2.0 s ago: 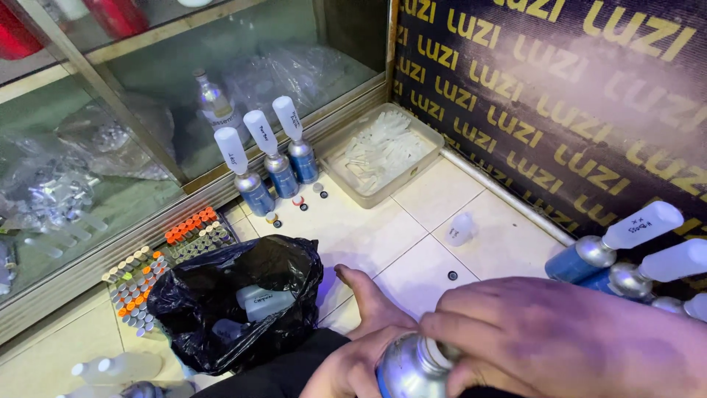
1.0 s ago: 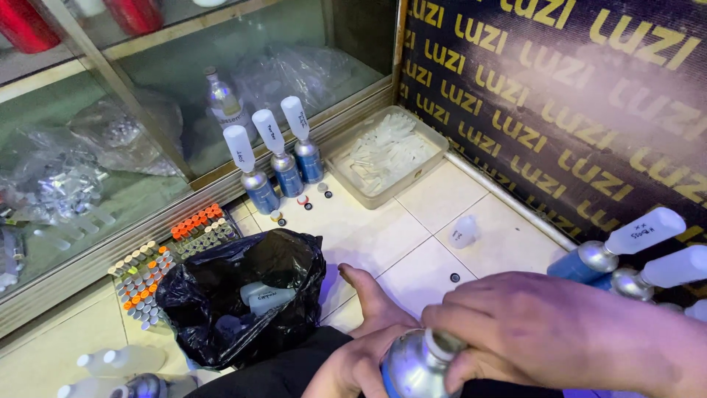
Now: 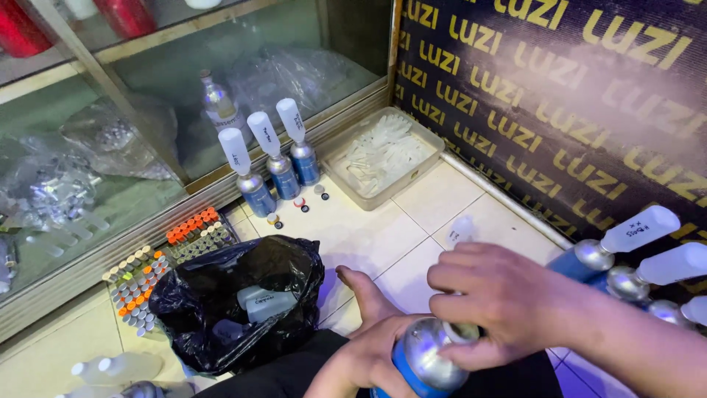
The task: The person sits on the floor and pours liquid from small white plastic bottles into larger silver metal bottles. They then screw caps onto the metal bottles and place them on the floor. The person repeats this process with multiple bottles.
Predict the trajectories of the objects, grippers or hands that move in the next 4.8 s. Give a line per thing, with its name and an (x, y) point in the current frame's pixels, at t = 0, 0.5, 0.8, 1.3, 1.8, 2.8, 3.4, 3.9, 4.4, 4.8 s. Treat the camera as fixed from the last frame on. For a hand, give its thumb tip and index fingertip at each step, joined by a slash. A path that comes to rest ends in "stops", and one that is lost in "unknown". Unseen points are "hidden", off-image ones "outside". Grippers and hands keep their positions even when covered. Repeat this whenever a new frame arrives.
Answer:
silver metal bottle with blue label: (429, 359) (437, 349) (434, 331) (429, 319) (429, 316) (382, 348) outside outside outside outside
left hand: outside/(445, 352) (441, 392)/(455, 335) (451, 374)/(433, 314) (454, 346)/(423, 306) (435, 345)/(416, 276) outside/(377, 314) outside outside outside outside
right hand: (431, 353)/(448, 315) (436, 332)/(464, 316) (432, 300)/(459, 300) (424, 284)/(449, 283) (412, 279)/(427, 268) (379, 367)/(392, 282) outside outside outside outside

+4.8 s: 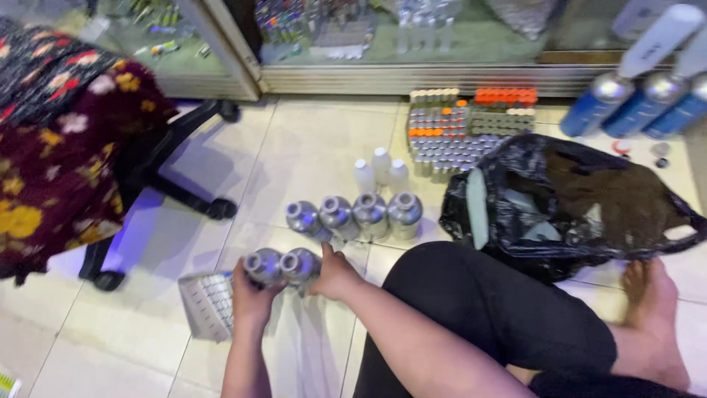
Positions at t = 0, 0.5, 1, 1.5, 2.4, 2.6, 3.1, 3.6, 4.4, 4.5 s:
silver metal bottle with blue label: (300, 268) (361, 275) hidden hidden hidden hidden hidden hidden hidden hidden
silver metal bottle: (263, 269) (320, 272) hidden hidden hidden hidden hidden hidden hidden hidden
left hand: (285, 280)/(249, 256) (466, 323)/(455, 315) outside outside outside outside outside outside outside outside
right hand: (308, 293)/(320, 244) (499, 395)/(484, 354) outside outside outside outside outside outside outside outside

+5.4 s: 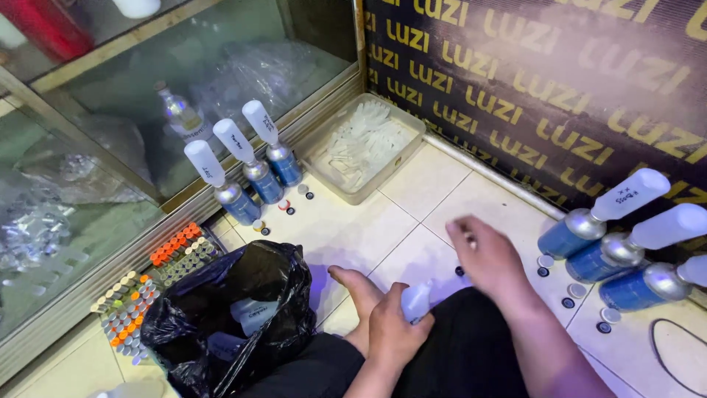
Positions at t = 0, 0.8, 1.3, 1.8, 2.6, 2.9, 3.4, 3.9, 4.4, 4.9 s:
small white plastic bottle with handwriting: (415, 302) (393, 285) (400, 289) (412, 296) (420, 303) (423, 306) (431, 311) (429, 310) (435, 306) (397, 310)
small black screw cap: (460, 271) (458, 267) (444, 254) (432, 271) (434, 284) (438, 287) (443, 282) (448, 277) (452, 273) (410, 273)
left hand: (424, 314)/(407, 293) (419, 294)/(396, 279) (422, 297)/(398, 277) (425, 307)/(407, 283) (433, 317)/(417, 293) (435, 321)/(421, 296) (443, 324)/(427, 298) (439, 326)/(421, 300) (451, 340)/(431, 302) (375, 374)/(354, 330)
right hand: (446, 232)/(446, 232) (460, 281)/(451, 265) (444, 264)/(436, 252) (435, 285)/(420, 265) (438, 294)/(431, 269) (441, 302)/(431, 270) (435, 276)/(454, 298) (436, 278)/(455, 301) (447, 287)/(443, 274) (406, 289)/(403, 276)

